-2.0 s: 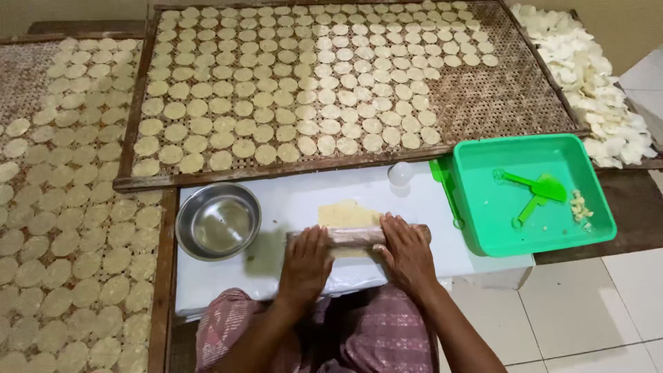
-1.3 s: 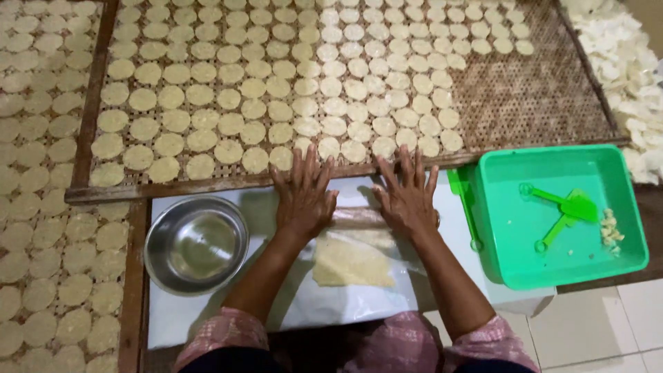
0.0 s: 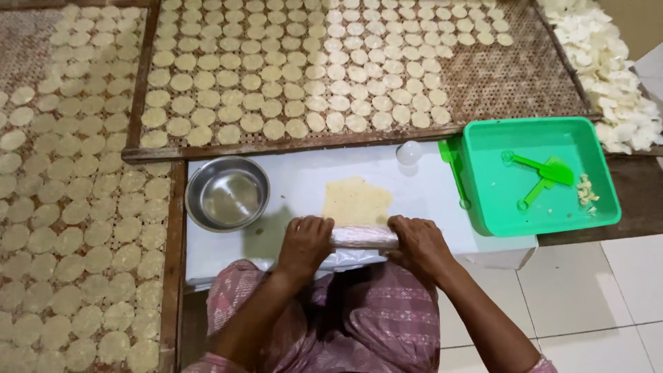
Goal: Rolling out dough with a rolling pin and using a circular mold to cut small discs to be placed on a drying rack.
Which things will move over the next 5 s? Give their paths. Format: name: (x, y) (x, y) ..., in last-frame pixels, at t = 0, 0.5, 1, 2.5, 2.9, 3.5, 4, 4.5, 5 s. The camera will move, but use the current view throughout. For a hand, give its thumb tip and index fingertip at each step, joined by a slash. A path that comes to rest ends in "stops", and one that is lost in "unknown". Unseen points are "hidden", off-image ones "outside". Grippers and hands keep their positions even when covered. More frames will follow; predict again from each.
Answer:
plastic-wrapped wooden rolling pin: (363, 236) (360, 219) (359, 202) (361, 224) (363, 231) (363, 238) (363, 244) (365, 257) (362, 261)
pale yellow dough sheet: (357, 205) (355, 203) (355, 211) (359, 212) (358, 216) (357, 217) (359, 217) (358, 220) (357, 225)
left hand: (329, 239)/(329, 225) (347, 220)/(332, 189) (338, 180)/(335, 152) (345, 185)/(339, 156) (346, 201)/(341, 172) (343, 212)/(340, 184) (343, 228)/(339, 199) (346, 253)/(338, 224) (330, 265)/(331, 246)
right hand: (392, 253)/(391, 228) (376, 219)/(381, 189) (381, 181)/(379, 157) (380, 195)/(375, 173) (376, 206)/(374, 182) (375, 214)/(374, 191) (373, 233)/(373, 205) (372, 260)/(381, 224) (394, 273)/(381, 242)

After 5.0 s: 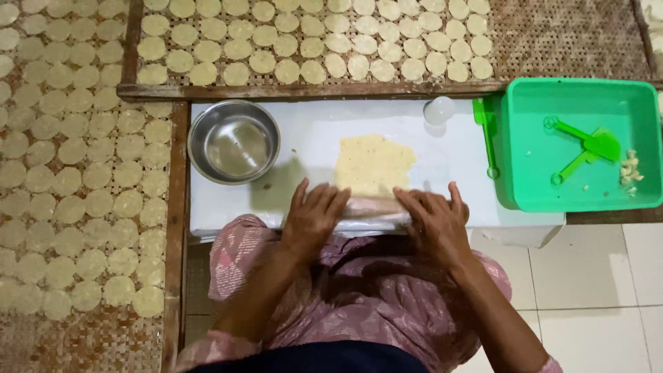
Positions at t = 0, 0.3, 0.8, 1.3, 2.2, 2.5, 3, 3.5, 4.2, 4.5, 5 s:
plastic-wrapped wooden rolling pin: (375, 208) (374, 186) (369, 143) (375, 172) (374, 147) (372, 137) (372, 127) (372, 134) (379, 160) (374, 170) (371, 184)
pale yellow dough sheet: (374, 170) (373, 158) (363, 153) (371, 169) (370, 160) (365, 156) (367, 154) (367, 160) (369, 151) (370, 152) (367, 147)
left hand: (342, 209)/(345, 191) (360, 198)/(347, 158) (350, 113)/(343, 82) (355, 156)/(345, 124) (361, 151)/(347, 115) (358, 123)/(348, 86) (357, 105)/(352, 75) (357, 117)/(350, 83) (361, 134)/(354, 97) (357, 147)/(349, 115) (356, 181)/(344, 152)
right hand: (406, 222)/(398, 191) (386, 199)/(396, 161) (387, 118)/(391, 96) (389, 162)/(392, 133) (387, 157)/(392, 121) (387, 128)/(391, 100) (390, 103)/(395, 81) (385, 117)/(391, 91) (400, 134)/(401, 106) (391, 147)/(394, 119) (387, 184)/(400, 153)

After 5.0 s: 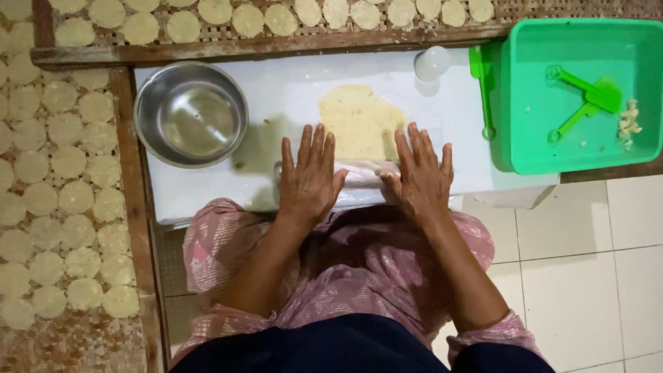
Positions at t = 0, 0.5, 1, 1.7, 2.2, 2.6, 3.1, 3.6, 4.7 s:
plastic-wrapped wooden rolling pin: (364, 173) (366, 185) (366, 152) (368, 159) (361, 159) (363, 168) stops
green plastic spatula: (483, 91) (483, 91) (483, 91) (484, 108) (445, 97) (417, 97) (420, 89) (413, 105) (431, 102)
pale yellow dough sheet: (359, 133) (365, 149) (367, 142) (364, 138) (364, 138) (364, 138) (364, 138) (365, 146) (372, 152)
left hand: (346, 170)/(330, 135) (354, 197)/(337, 158) (349, 132)/(333, 88) (356, 165)/(345, 129) (338, 141)/(332, 114) (333, 138)/(328, 114) (327, 138)/(324, 114) stops
right hand: (382, 172)/(398, 133) (384, 191)/(405, 150) (390, 118)/(399, 78) (480, 124)/(499, 75) (449, 108)/(439, 81) (425, 100)/(405, 90) (426, 92)/(407, 84) (420, 103)/(397, 97) (427, 106)/(416, 91)

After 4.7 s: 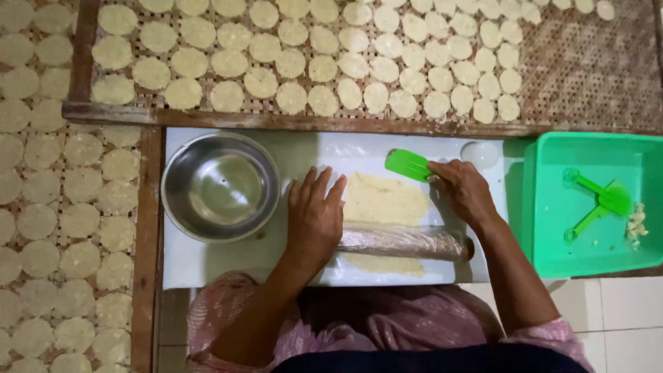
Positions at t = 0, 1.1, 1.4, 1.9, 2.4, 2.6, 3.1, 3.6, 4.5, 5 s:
plastic-wrapped wooden rolling pin: (381, 240) (377, 239) (379, 239) (383, 243) (386, 240) (391, 222) (393, 181) (386, 184) (377, 225) (381, 234)
green plastic spatula: (437, 174) (402, 182) (461, 188) (502, 214) (486, 204) stops
left hand: (342, 203)/(345, 179) (339, 200)/(344, 176) (336, 200)/(342, 178) (340, 205)/(347, 182) (348, 254)/(357, 224) (351, 238)/(360, 207) (371, 156)/(365, 119) (358, 162)/(352, 126) (325, 222)/(338, 198) (361, 229)/(343, 187)
right hand: (435, 179)/(425, 164) (401, 187)/(397, 185) (455, 194)/(448, 185) (502, 214)/(524, 192) (424, 261)/(417, 225) (427, 247)/(424, 213) (417, 167)/(425, 132) (407, 170)/(413, 135) (415, 253)/(418, 217) (408, 229)/(417, 193)

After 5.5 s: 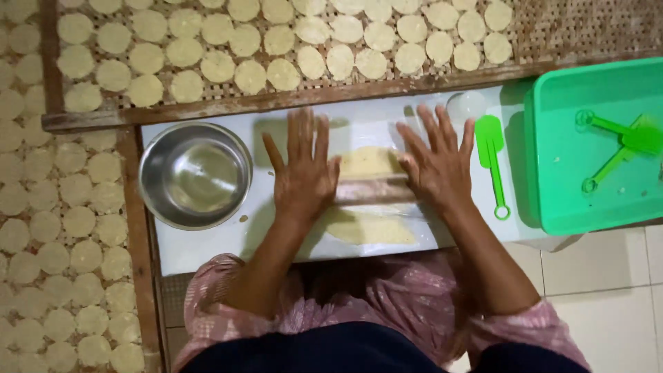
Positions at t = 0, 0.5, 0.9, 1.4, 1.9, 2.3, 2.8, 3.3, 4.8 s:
plastic-wrapped wooden rolling pin: (372, 191) (376, 229) (377, 183) (371, 166) (373, 164) (373, 157) (373, 149) (372, 172) (374, 230)
pale yellow dough sheet: (370, 196) (372, 201) (376, 199) (366, 196) (367, 202) (367, 198) (369, 195) (367, 191) (361, 185)
left hand: (337, 154)/(322, 117) (340, 246)/(347, 215) (360, 203)/(343, 161) (345, 144)/(338, 105) (347, 134)/(338, 91) (345, 117)/(338, 79) (350, 105)/(340, 70) (346, 163)/(323, 126) (354, 246)/(334, 202)
right hand: (398, 155)/(400, 126) (408, 250)/(404, 214) (399, 201)/(403, 160) (399, 151)/(397, 118) (398, 135)/(403, 100) (394, 119)/(404, 82) (393, 113)/(400, 72) (386, 164)/(400, 125) (396, 238)/(409, 193)

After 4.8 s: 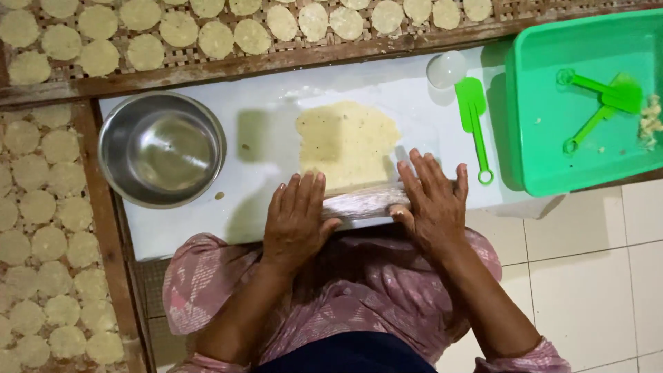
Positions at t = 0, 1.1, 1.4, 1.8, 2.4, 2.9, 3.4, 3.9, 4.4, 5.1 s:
plastic-wrapped wooden rolling pin: (365, 202) (360, 184) (361, 200) (360, 152) (350, 97) (353, 90) (357, 127) (358, 144) (451, 98) (507, 142)
pale yellow dough sheet: (349, 155) (350, 155) (350, 156) (356, 151) (347, 139) (351, 138) (351, 141) (354, 137) (365, 150) (365, 150)
left hand: (344, 220)/(322, 175) (337, 185)/(318, 148) (324, 211)/(330, 183) (341, 170)/(317, 125) (324, 67)/(300, 17) (318, 37)/outside (327, 129)/(303, 90) (316, 181)/(313, 148) (298, 171)/(276, 170) (289, 113)/(304, 86)
right hand: (387, 209)/(399, 162) (386, 188)/(388, 142) (400, 209)/(389, 175) (382, 163)/(385, 117) (374, 55)/(384, 12) (370, 49)/outside (369, 130)/(377, 83) (389, 151)/(373, 119) (451, 159)/(480, 121) (475, 100)/(503, 51)

